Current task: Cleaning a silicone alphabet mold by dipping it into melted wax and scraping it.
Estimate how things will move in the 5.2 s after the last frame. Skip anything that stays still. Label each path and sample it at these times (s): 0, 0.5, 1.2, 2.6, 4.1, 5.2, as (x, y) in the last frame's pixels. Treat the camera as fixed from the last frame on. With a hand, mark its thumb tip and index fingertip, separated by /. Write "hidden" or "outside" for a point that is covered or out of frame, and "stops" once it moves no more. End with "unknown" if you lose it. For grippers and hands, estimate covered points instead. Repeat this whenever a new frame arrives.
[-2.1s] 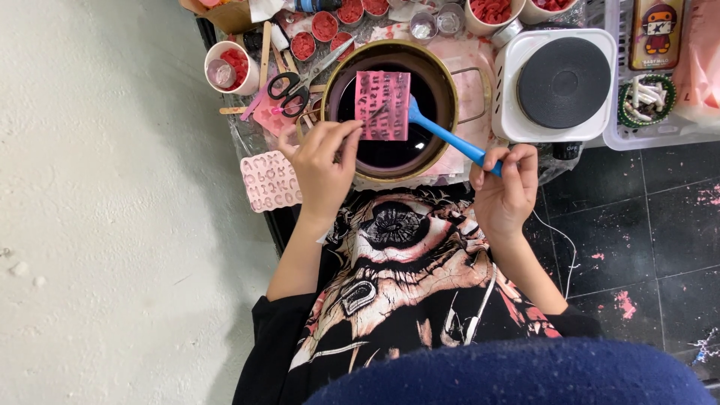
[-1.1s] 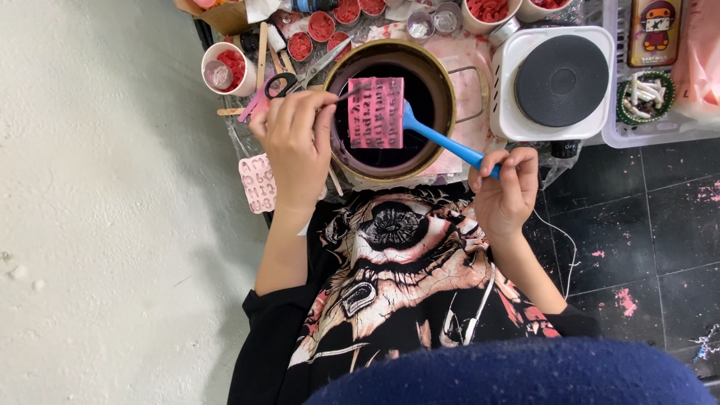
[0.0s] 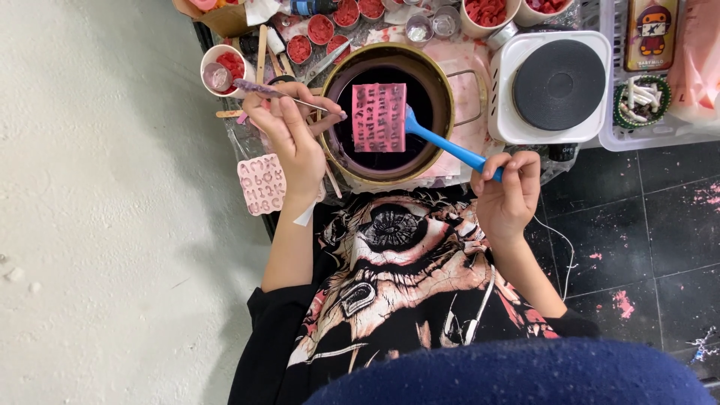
thin metal scraper tool: (290, 98) (292, 99) (311, 88) (326, 91) (318, 114) (332, 123)
left hand: (285, 98)/(279, 85) (291, 98)/(282, 85) (312, 98)/(310, 69) (338, 117)/(329, 72) (335, 120)/(337, 90) (349, 128)/(358, 118)

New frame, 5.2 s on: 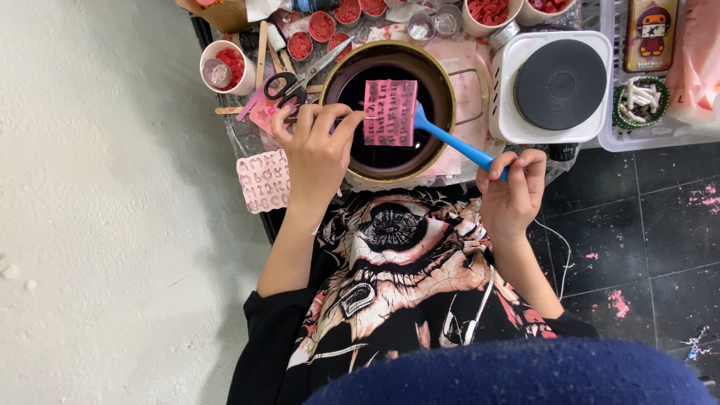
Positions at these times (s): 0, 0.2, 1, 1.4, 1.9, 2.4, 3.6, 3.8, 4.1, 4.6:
thin metal scraper tool: (334, 119) (337, 122) (327, 113) (330, 114) (318, 107) (322, 106) (329, 101) stops
left hand: (351, 124)/(360, 115) (353, 130)/(362, 119) (345, 119)/(353, 107) (346, 119)/(357, 110) (334, 113)/(344, 102) (339, 111)/(351, 101) (337, 110)/(352, 97) stops

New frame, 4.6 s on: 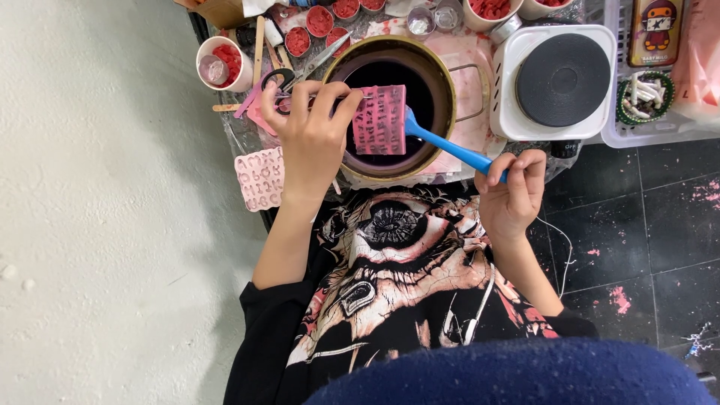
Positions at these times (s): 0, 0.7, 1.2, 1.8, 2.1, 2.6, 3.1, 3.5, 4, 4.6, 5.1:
pink silicone alphabet mold: (379, 119) (380, 122) (380, 122) (373, 129) (363, 130) (352, 138) stops
blue silicone spatula: (448, 146) (449, 147) (448, 147) (440, 150) (433, 129) (478, 139) (461, 147) (474, 144) (459, 152) (447, 143) (410, 128)
thin metal scraper tool: (328, 97) (331, 100) (337, 104) (336, 118) (322, 124) (270, 155) (268, 159) (275, 161) (276, 159) (278, 158) (337, 155)
left hand: (340, 105)/(354, 93) (347, 111)/(360, 98) (354, 114)/(367, 102) (357, 128)/(368, 118) (341, 131)/(349, 119) (292, 148)/(292, 140) (286, 152)/(285, 145) (296, 151)/(296, 144) (297, 151)/(296, 143) (294, 146)/(293, 141) (357, 153)/(354, 146)
right hand: (521, 165)/(520, 165) (522, 166)/(521, 166) (522, 165)/(521, 165) (481, 168)/(470, 172) (478, 167)/(464, 169) (523, 152)/(527, 145) (511, 145)/(514, 138) (520, 142)/(523, 137) (512, 138)/(513, 135) (480, 158)/(486, 155) (406, 170)/(414, 144)

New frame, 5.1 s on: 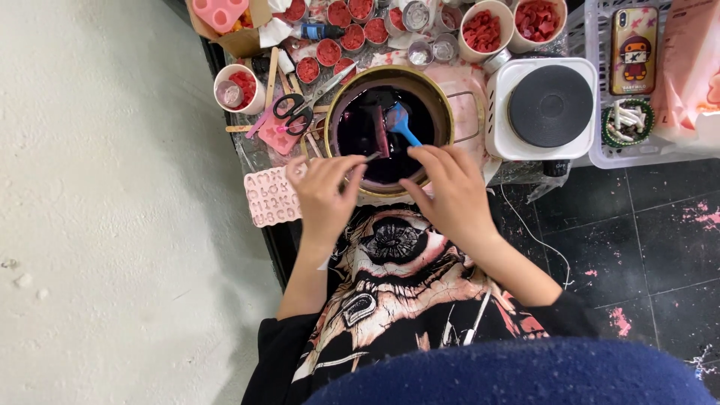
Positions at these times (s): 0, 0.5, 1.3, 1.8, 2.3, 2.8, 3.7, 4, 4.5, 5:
blue silicone spatula: (414, 142) (414, 139) (406, 132) (403, 132) (405, 133) (409, 135) (408, 135) (408, 134) (414, 134) (426, 144)
thin metal scraper tool: (347, 165) (366, 169) (350, 149) (351, 148) (292, 136) (272, 130) (253, 165) stops
left hand: (365, 165)/(361, 158) (388, 173)/(384, 167) (337, 145)/(340, 140) (340, 143)/(340, 141) (270, 129)/(273, 124) (270, 129)/(268, 127) (309, 144)/(301, 133) (311, 145)/(304, 136) (319, 151)/(318, 137) (306, 137)/(311, 124)
right hand: (410, 181)/(418, 156) (404, 169)/(409, 161) (384, 175)/(381, 150) (380, 168)/(385, 159) (393, 161)/(394, 155) (419, 153)/(408, 142) (412, 153)/(415, 134) (420, 140)/(413, 129) (422, 155)/(421, 140) (447, 158)/(440, 142)

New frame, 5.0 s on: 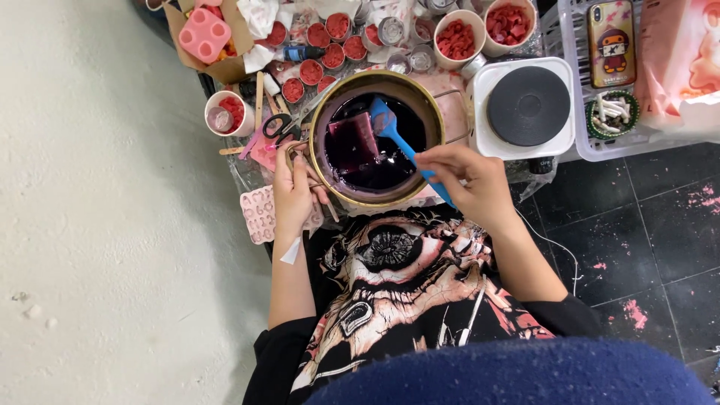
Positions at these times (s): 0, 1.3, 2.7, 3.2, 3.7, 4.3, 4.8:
pink silicone alphabet mold: (352, 142) (530, 109) (538, 125) (538, 125) (538, 125) (532, 127) (531, 130)
blue silicone spatula: (412, 155) (587, 148) (611, 137) (604, 152) (655, 163) (605, 160) (602, 168)
brass pot of melted wax: (377, 138) (561, 116) (584, 121) (585, 122) (584, 119) (579, 123) (577, 124)
left hand: (299, 156)/(304, 143) (464, 112)/(465, 94) (491, 170)/(487, 124) (493, 174)/(481, 142) (494, 177)/(477, 153) stops
right hand: (433, 167)/(425, 152) (562, 109)/(567, 99) (619, 134)/(621, 111) (613, 200)/(643, 172) outside/(710, 186) (672, 178)/(662, 171) (672, 184)/(660, 179)

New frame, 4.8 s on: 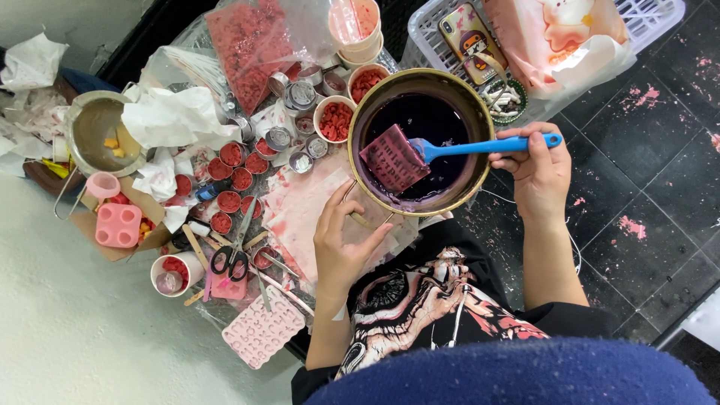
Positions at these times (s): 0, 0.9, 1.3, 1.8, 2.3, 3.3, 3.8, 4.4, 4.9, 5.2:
pink silicone alphabet mold: (395, 160) (395, 164) (396, 164) (406, 157) (405, 145) (399, 122) (395, 130) (391, 142) (396, 140) (398, 139)
blue silicone spatula: (478, 147) (474, 149) (473, 148) (485, 145) (485, 140) (470, 122) (466, 131) (463, 142) stops
thin metal scraper tool: (261, 288) (261, 288) (261, 288) (261, 288) (261, 288) (251, 280) (247, 277) (233, 261) (354, 178) (367, 172)
brass pot of melted wax: (421, 142) (421, 141) (421, 141) (419, 140) (414, 140) (402, 143) stops
left hand: (389, 224)/(360, 211) (394, 225)/(365, 212) (394, 224)/(365, 210) (391, 225)/(362, 211) (374, 218)/(346, 188) (238, 264)/(227, 260) (250, 273)/(246, 272) (235, 230)/(230, 225) (350, 185)/(358, 172) (357, 198)/(371, 169)
right hand: (538, 133)/(527, 132) (526, 133)/(517, 133) (528, 132)/(518, 133) (543, 131)/(531, 130) (544, 132)/(533, 132) (540, 123)/(527, 122) (533, 130)/(520, 128) (524, 139)/(513, 137) stops

